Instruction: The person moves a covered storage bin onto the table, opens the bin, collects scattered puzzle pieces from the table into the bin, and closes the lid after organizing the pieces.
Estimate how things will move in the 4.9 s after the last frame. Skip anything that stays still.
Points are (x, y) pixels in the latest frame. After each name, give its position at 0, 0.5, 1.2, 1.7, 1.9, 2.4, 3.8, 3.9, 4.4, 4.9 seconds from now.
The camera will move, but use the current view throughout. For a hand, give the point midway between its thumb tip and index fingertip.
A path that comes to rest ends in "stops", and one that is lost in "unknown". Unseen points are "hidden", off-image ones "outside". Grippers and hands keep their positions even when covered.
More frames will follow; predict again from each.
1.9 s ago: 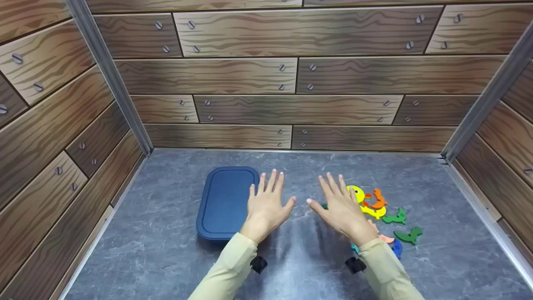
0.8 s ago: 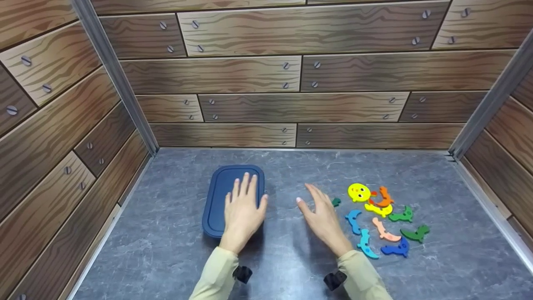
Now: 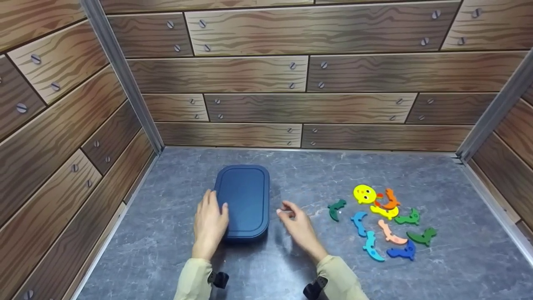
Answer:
dark blue bin lid: (242, 201) (239, 201) (239, 200) (240, 200) (242, 201) (246, 202) (251, 204) (252, 205) (259, 207) (263, 208)
dark blue storage bin: (242, 208) (241, 207) (240, 207) (242, 207) (243, 208) (248, 209) (254, 212) (254, 212) (261, 214) (266, 215)
left hand: (230, 200) (222, 208) (221, 213) (223, 213) (224, 213) (228, 215) (234, 218) (235, 218) (241, 219) (246, 220)
right hand: (287, 208) (276, 211) (273, 214) (276, 214) (278, 214) (283, 215) (290, 219) (291, 219) (297, 221) (302, 221)

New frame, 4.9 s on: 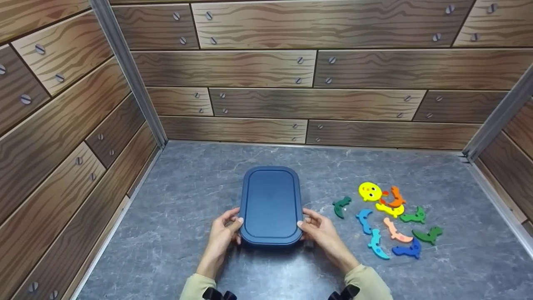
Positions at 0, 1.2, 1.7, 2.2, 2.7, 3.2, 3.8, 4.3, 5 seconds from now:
dark blue bin lid: (272, 204) (283, 206) (289, 207) (294, 209) (298, 211) (302, 213) (305, 215) stops
dark blue storage bin: (272, 211) (283, 212) (289, 213) (294, 215) (299, 217) (302, 219) (305, 220) stops
left hand: (250, 215) (262, 217) (267, 219) (273, 221) (276, 222) (280, 225) (283, 226) stops
right hand: (307, 218) (318, 220) (324, 222) (329, 224) (333, 225) (337, 227) (341, 229) stops

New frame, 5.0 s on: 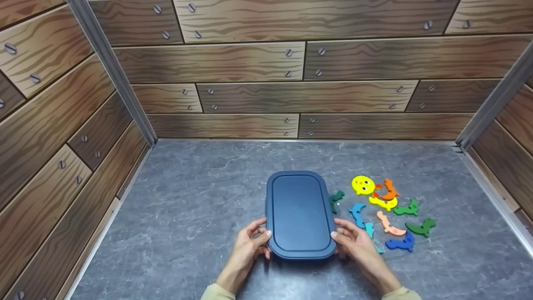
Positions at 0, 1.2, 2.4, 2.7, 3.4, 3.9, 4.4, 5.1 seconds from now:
dark blue bin lid: (299, 213) (300, 213) (301, 212) (301, 211) (298, 209) (290, 207) (276, 205) (254, 205)
left hand: (278, 227) (274, 222) (275, 223) (276, 222) (273, 223) (265, 222) (252, 222) (231, 224)
right hand: (337, 227) (339, 227) (339, 226) (341, 223) (337, 223) (329, 223) (315, 225) (293, 233)

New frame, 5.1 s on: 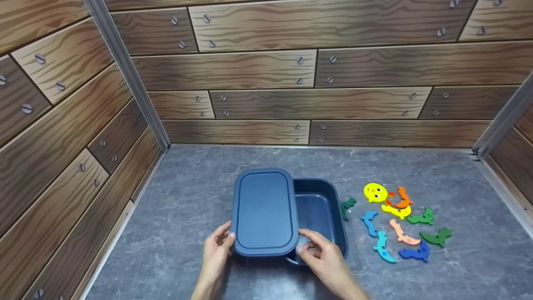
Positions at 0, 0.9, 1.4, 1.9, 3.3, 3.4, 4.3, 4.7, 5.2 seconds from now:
dark blue bin lid: (265, 211) (243, 212) (239, 218) (238, 223) stops
left hand: (242, 229) (221, 230) (215, 234) (216, 239) (219, 244) (218, 244) (240, 232) (262, 231) (287, 226)
right hand: (304, 240) (278, 247) (266, 256) (265, 260) (266, 257) (266, 257) (276, 246) (289, 242) (305, 242)

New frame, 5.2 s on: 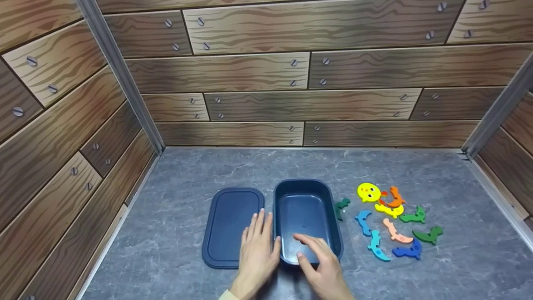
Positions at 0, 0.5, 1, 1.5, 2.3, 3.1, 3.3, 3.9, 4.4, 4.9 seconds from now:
right hand: (301, 242) (315, 243) (338, 240) (360, 233) (360, 219) (351, 211) (350, 210) (346, 213) (348, 213) (357, 217)

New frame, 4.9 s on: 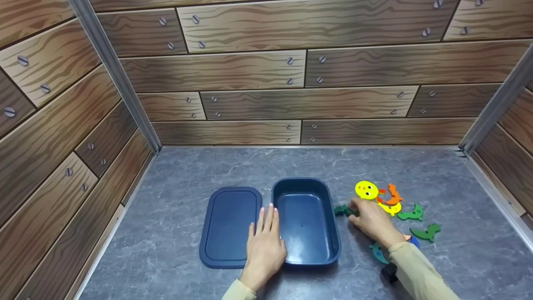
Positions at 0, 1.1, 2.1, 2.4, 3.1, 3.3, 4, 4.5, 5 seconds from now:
dark teal-green puzzle piece: (343, 211) (330, 201) (303, 209) (298, 213) (297, 226) stops
right hand: (355, 215) (340, 206) (316, 212) (312, 215) (310, 215) (311, 214) (333, 209) (347, 212) (357, 216)

